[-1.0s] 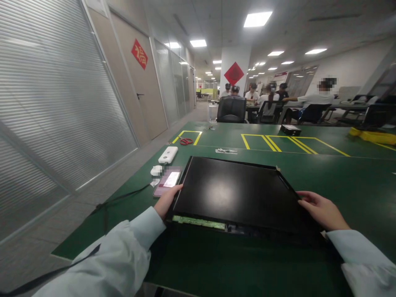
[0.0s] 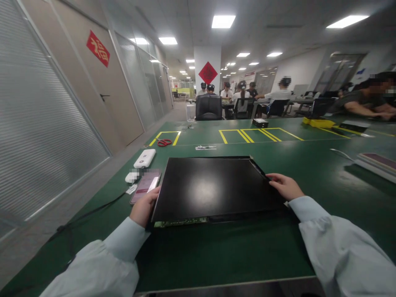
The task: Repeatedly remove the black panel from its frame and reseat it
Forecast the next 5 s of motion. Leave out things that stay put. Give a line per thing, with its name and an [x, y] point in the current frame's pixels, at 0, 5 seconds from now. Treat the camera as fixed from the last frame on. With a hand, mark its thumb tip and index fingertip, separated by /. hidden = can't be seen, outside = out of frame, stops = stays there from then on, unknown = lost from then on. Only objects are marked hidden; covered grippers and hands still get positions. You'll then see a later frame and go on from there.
black flat display panel: [214, 186] [226, 178]
left hand: [164, 193]/[169, 189] [172, 182]/[172, 181]
right hand: [270, 182]/[265, 178] [277, 180]/[278, 176]

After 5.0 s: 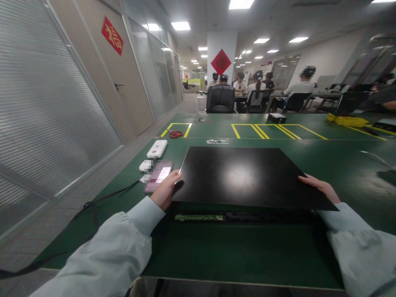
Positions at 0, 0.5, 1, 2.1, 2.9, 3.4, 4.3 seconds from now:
black flat display panel: [241, 175] [237, 176] [227, 181] [229, 184] [232, 184] [231, 182] [235, 181]
left hand: [185, 174]/[185, 174] [181, 185]/[180, 177] [172, 182]/[173, 170] [194, 181]/[188, 173] [194, 180]/[185, 172] [193, 181]/[187, 167] [192, 213]/[190, 188]
right hand: [298, 181]/[299, 177] [292, 180]/[286, 171] [299, 173]/[289, 166] [296, 175]/[292, 172] [292, 177]/[290, 176] [285, 180]/[285, 178] [288, 192]/[285, 183]

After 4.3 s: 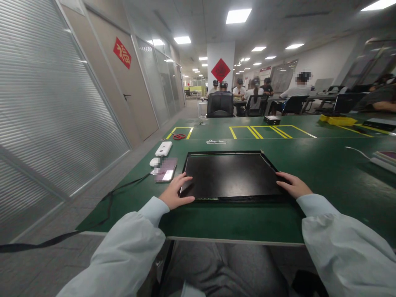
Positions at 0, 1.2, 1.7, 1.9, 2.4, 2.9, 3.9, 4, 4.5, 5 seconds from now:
left hand: [193, 197]/[191, 179] [185, 202]/[184, 181] [184, 197]/[185, 180] [184, 197]/[184, 179] [175, 175]/[177, 169] [168, 167]/[165, 156] [170, 169]/[165, 157] [171, 169]/[166, 159] [196, 195]/[199, 180] [192, 191]/[198, 180]
right hand: [276, 182]/[274, 176] [276, 178]/[273, 175] [272, 175]/[269, 170] [272, 175]/[269, 170] [274, 179]/[271, 175] [277, 180]/[275, 176] [278, 178]/[276, 176] [278, 178]/[276, 176] [276, 177]/[275, 175] [268, 172]/[267, 170]

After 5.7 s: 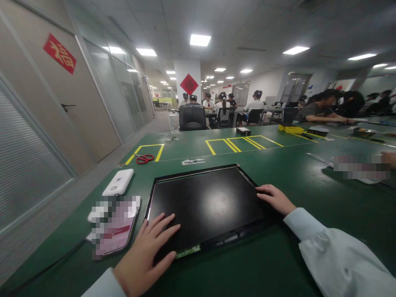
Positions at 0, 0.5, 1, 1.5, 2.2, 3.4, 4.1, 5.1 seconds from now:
black flat display panel: [206, 205] [206, 205] [206, 205] [206, 205] [208, 194] [207, 193] [210, 199] [208, 197]
left hand: [167, 248]/[180, 228] [157, 253]/[173, 230] [138, 262]/[158, 240] [135, 252]/[162, 245] [135, 244]/[153, 237] [150, 227]/[152, 213] [139, 226]/[140, 224] [142, 218]/[138, 210]
right hand: [257, 195]/[254, 191] [259, 198]/[255, 191] [259, 197]/[256, 191] [260, 195]/[257, 190] [264, 189]/[265, 192] [266, 191]/[264, 187] [267, 198]/[263, 191] [267, 196]/[260, 188]

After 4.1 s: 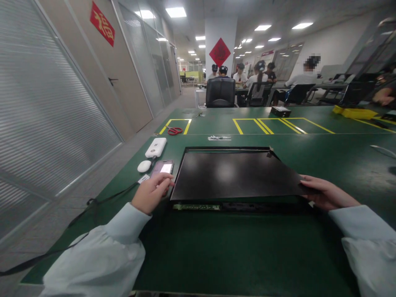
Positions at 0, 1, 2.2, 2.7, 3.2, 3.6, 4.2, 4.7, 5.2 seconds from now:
black flat display panel: [234, 172] [232, 172] [230, 163] [234, 172] stops
left hand: [173, 180]/[173, 180] [175, 176]/[171, 169] [173, 179]/[159, 160] [181, 183]/[168, 168] [182, 183]/[171, 169] [185, 184]/[176, 171] [185, 184]/[176, 170] [186, 187]/[179, 167] [186, 191]/[179, 168]
right hand: [298, 184]/[294, 177] [298, 181]/[292, 173] [306, 172]/[299, 161] [304, 172]/[299, 168] [301, 174]/[298, 170] [296, 177]/[294, 175] [303, 175]/[298, 175] [293, 181]/[288, 175] [295, 184]/[287, 176]

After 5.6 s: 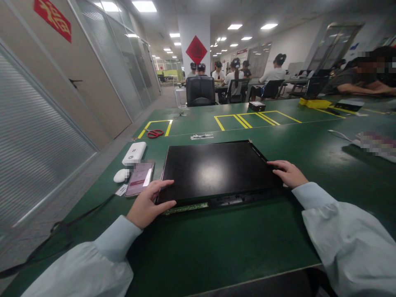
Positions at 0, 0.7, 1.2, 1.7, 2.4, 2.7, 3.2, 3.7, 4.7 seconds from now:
left hand: [175, 201]/[174, 184] [173, 198]/[173, 181] [173, 198]/[173, 182] [172, 199]/[172, 183] [168, 198]/[168, 181] [170, 202]/[174, 190] [171, 205]/[175, 190] [167, 201]/[174, 196] [153, 205]/[170, 199]
right hand: [273, 170]/[266, 165] [275, 171]/[267, 166] [274, 171]/[265, 166] [273, 172]/[264, 166] [273, 172]/[264, 167] [274, 172]/[264, 167] [273, 172]/[264, 168] [273, 172]/[263, 168] [304, 150]/[287, 148]

